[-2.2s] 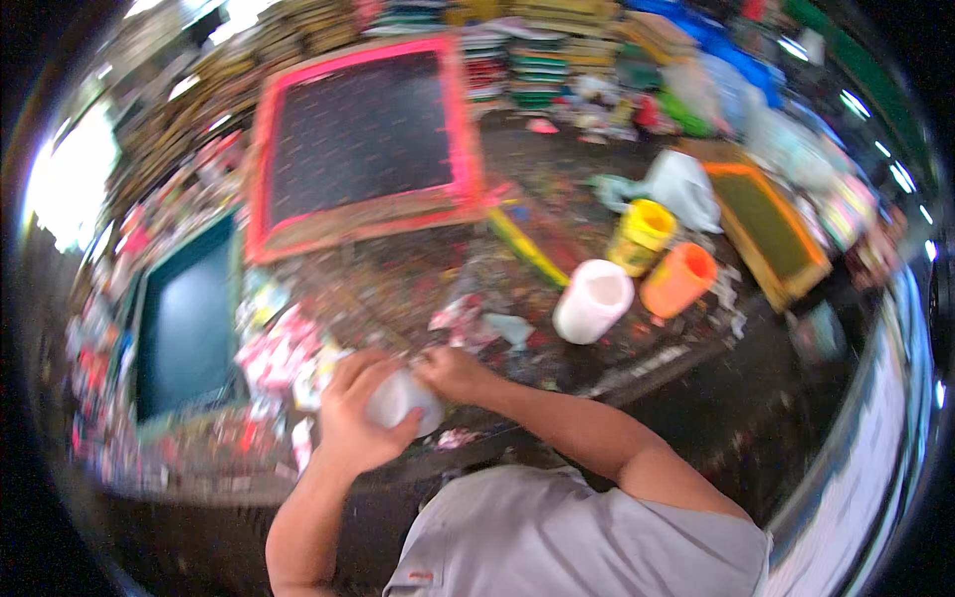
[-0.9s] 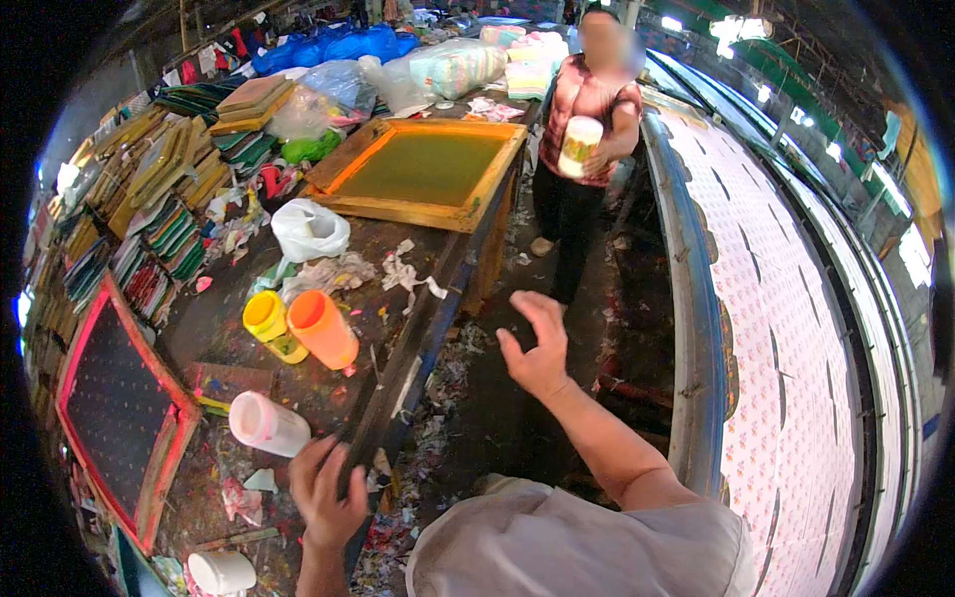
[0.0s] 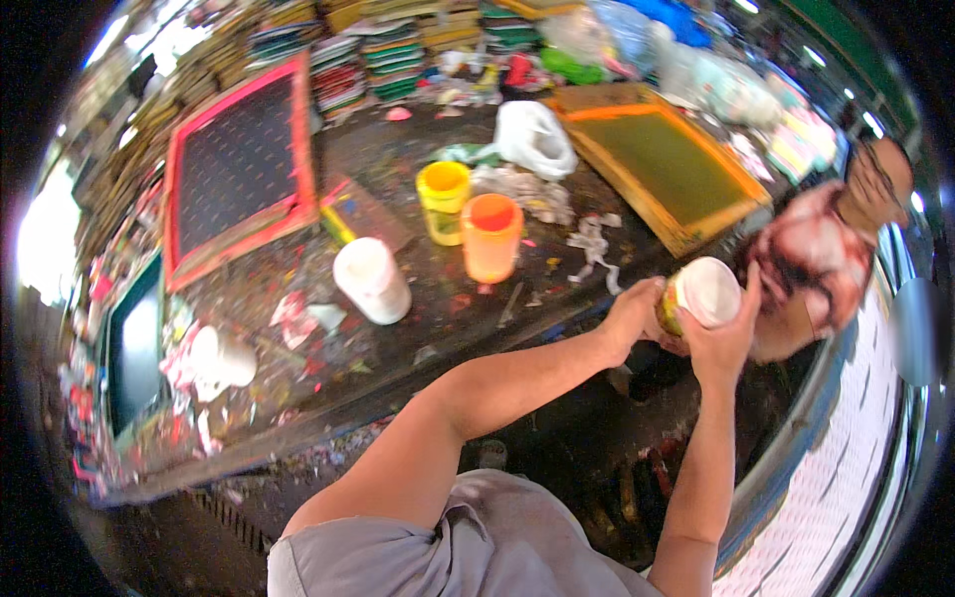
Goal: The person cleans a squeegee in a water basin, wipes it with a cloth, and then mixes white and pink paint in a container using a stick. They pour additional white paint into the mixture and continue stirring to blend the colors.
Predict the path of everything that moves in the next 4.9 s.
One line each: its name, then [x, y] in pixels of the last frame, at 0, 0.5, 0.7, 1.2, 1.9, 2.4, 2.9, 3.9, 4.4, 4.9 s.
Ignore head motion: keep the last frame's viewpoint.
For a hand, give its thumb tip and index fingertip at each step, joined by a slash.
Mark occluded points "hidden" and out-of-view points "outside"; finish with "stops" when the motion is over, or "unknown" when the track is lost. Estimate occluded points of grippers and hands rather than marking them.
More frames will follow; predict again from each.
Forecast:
plain white paint jar: [227, 360] [227, 360] [227, 360] [227, 360] [227, 360] [227, 360] [227, 360] [227, 360] [229, 350] [250, 404]
round white jar lid: [206, 354] [206, 354] [206, 354] [206, 354] [206, 354] [206, 354] [206, 354] [206, 354] [220, 338] [210, 406]
jar with yellow-green label: [697, 297] [361, 305] [227, 342] [240, 304] [293, 266] [298, 262] [278, 252] [306, 254] stops
left hand: [659, 280]/[675, 286] [442, 344]/[367, 251] [333, 371]/[266, 298] [310, 349]/[276, 286] [324, 320]/[285, 264] [323, 310]/[286, 254] [309, 264]/[260, 246] [249, 352]/[213, 326] [243, 356]/[207, 322] [245, 436]/[206, 377]
right hand: [680, 308]/[751, 262] [390, 328]/[454, 198] [283, 381]/[303, 261] [417, 332]/[414, 299] [448, 301]/[438, 286] [450, 305]/[441, 289] [457, 322]/[448, 310] [458, 325]/[451, 309] [280, 393]/[262, 366] [275, 368]/[267, 357]

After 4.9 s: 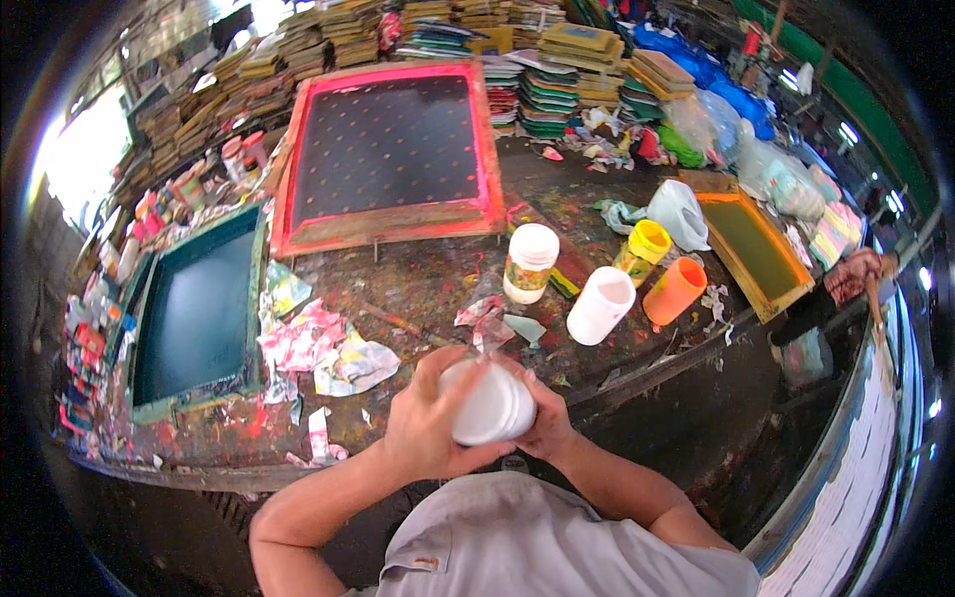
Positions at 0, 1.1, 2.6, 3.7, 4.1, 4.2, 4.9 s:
plain white paint jar: [492, 404] [476, 376] [464, 394] [441, 403] [455, 385] [459, 380] [360, 390]
round white jar lid: [476, 403] [457, 352] [445, 388] [411, 357] [362, 364] [367, 367] hidden
left hand: [503, 440]/[488, 367] [469, 343]/[455, 324] [454, 412]/[442, 337] [417, 394]/[415, 336] [378, 385]/[345, 343] [378, 392]/[346, 345] [389, 419]/[339, 363]
right hand: [525, 369]/[491, 357] [481, 344]/[460, 345] [483, 361]/[452, 362] [469, 365]/[432, 364] [484, 360]/[445, 353] [488, 356]/[449, 351] [455, 357]/[448, 341]

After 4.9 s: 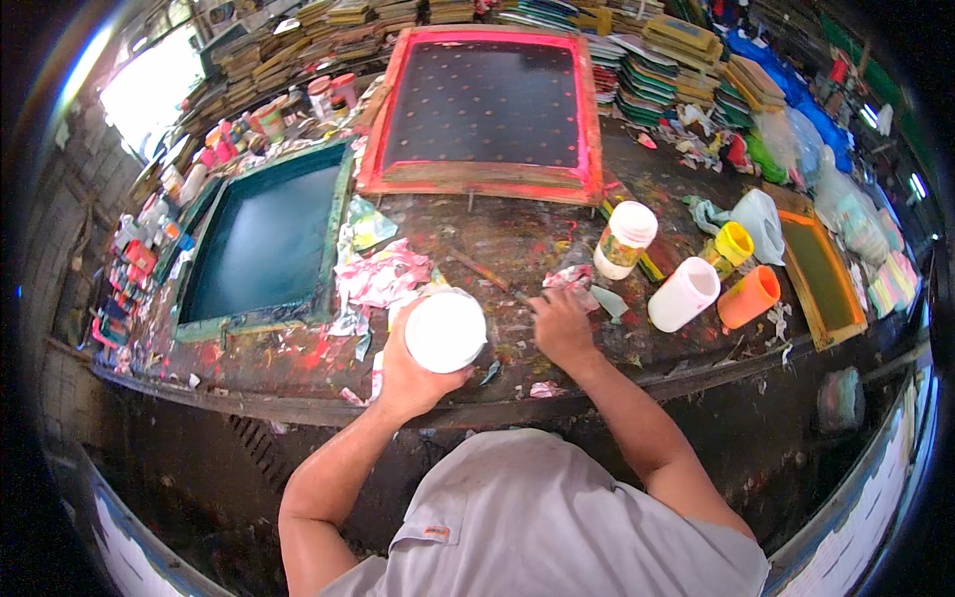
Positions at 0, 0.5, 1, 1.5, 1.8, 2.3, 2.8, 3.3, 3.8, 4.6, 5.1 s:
plain white paint jar: [445, 333] [499, 335] [508, 331] [614, 291] [665, 267] [697, 252] [701, 241] [700, 241] [703, 259] stops
paint-stained mixing stick: [497, 281] [553, 263] [775, 289] [779, 296] [827, 289] [903, 267] [888, 242] [894, 241] [882, 248] [878, 256] [879, 256]
left hand: [469, 367]/[430, 301] [501, 366]/[490, 305] [509, 365]/[504, 303] [594, 321]/[618, 252] [651, 301]/[672, 229] [680, 281]/[706, 217] [686, 260]/[709, 205] [682, 257]/[712, 211] [686, 270]/[715, 231] [671, 268]/[699, 229] [675, 260]/[704, 231]
right hand: [537, 318]/[533, 302] [599, 326]/[599, 312] [750, 373]/[747, 364] [818, 342]/[817, 330] [823, 315]/[823, 302] [790, 282]/[794, 265] [771, 269]/[770, 249] [776, 271]/[771, 256] [775, 283]/[769, 268] [777, 302]/[772, 291] [776, 303]/[770, 285]

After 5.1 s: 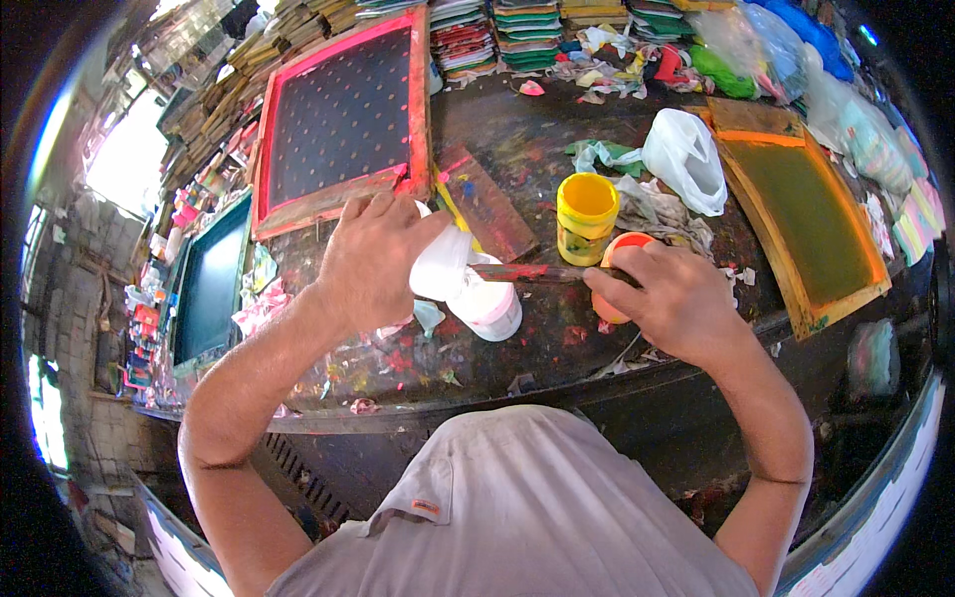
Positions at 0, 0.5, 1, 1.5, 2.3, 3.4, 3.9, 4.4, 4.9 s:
plain white paint jar: [442, 261] [449, 265] [451, 264] [428, 248] [421, 242] [389, 209] [389, 232] [299, 272] [311, 292]
paint-stained mixing stick: [528, 273] [516, 266] [537, 267] [563, 275] [487, 242] [543, 254] [587, 254] [496, 227] [455, 278]
left hand: [402, 277]/[442, 224] [418, 281]/[457, 224] [422, 267]/[461, 224] [394, 258]/[433, 206] [407, 250]/[409, 196] [388, 223]/[356, 172] [381, 254]/[364, 193] [327, 292]/[281, 256] [330, 294]/[293, 286]
right hand: [621, 303]/[595, 277] [592, 291]/[577, 273] [641, 294]/[626, 282] [697, 293]/[657, 275] [593, 293]/[560, 244] [650, 293]/[617, 261] [725, 253]/[675, 221] [592, 154]/[553, 163] [490, 259]/[494, 252]

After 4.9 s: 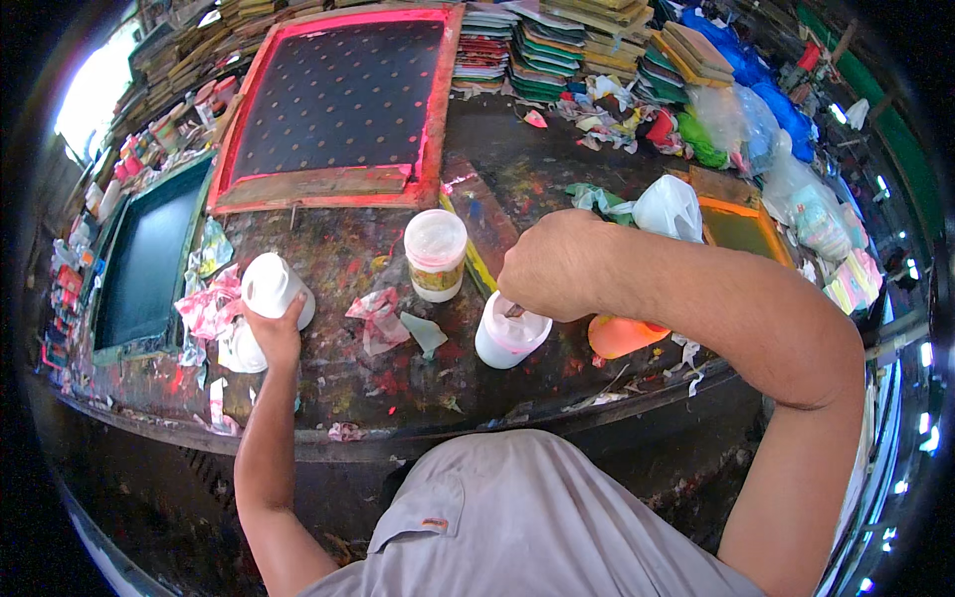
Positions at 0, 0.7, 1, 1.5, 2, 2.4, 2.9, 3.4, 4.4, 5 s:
pinkish-white mixing container: [510, 331] [510, 331] [512, 323] [357, 387] [332, 410] [342, 404] stops
paint-stained mixing stick: [515, 309] [546, 290] [549, 295] [360, 377] [256, 436] [261, 425] [261, 446] [264, 420] [259, 435] [267, 432]
left hand: [301, 297]/[256, 279] [501, 369]/[460, 298] [529, 359]/[495, 294] [385, 419]/[356, 345] [347, 446]/[344, 372] [351, 439]/[352, 368] [345, 440]/[359, 379] [346, 437]/[367, 370] stops
right hand: [561, 297]/[558, 290] [568, 256]/[542, 260] [599, 244]/[541, 272] [442, 323]/[375, 344] [258, 436]/[268, 437] [265, 431]/[276, 416] [259, 428]/[275, 420] [271, 418]/[277, 398] [259, 425]/[273, 405] [275, 411]/[279, 404]

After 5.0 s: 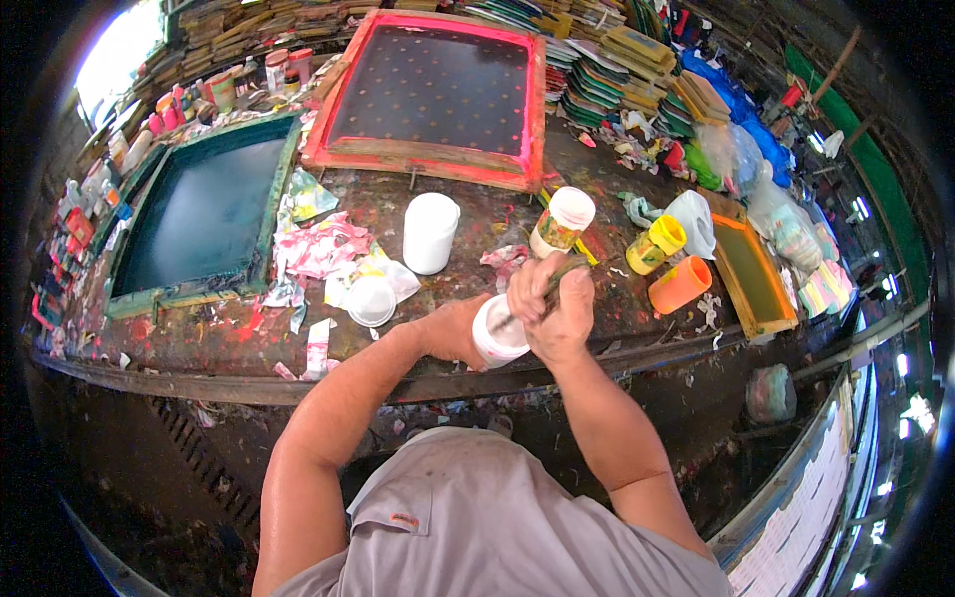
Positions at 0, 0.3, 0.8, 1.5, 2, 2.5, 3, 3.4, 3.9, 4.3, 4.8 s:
paint-stained mixing stick: [533, 301] [531, 301] [565, 280] [534, 303] [561, 281] [554, 288] [541, 289] [538, 298] [553, 277] [535, 304] [566, 279]
right hand: [593, 259]/[547, 277] [590, 266]/[544, 285] [612, 262]/[558, 272] [599, 259]/[551, 287] [617, 256]/[561, 270] [610, 242]/[561, 264] [603, 261]/[550, 282] [588, 256]/[547, 272] [610, 260]/[557, 273] [601, 257]/[551, 280] [620, 263]/[564, 276]

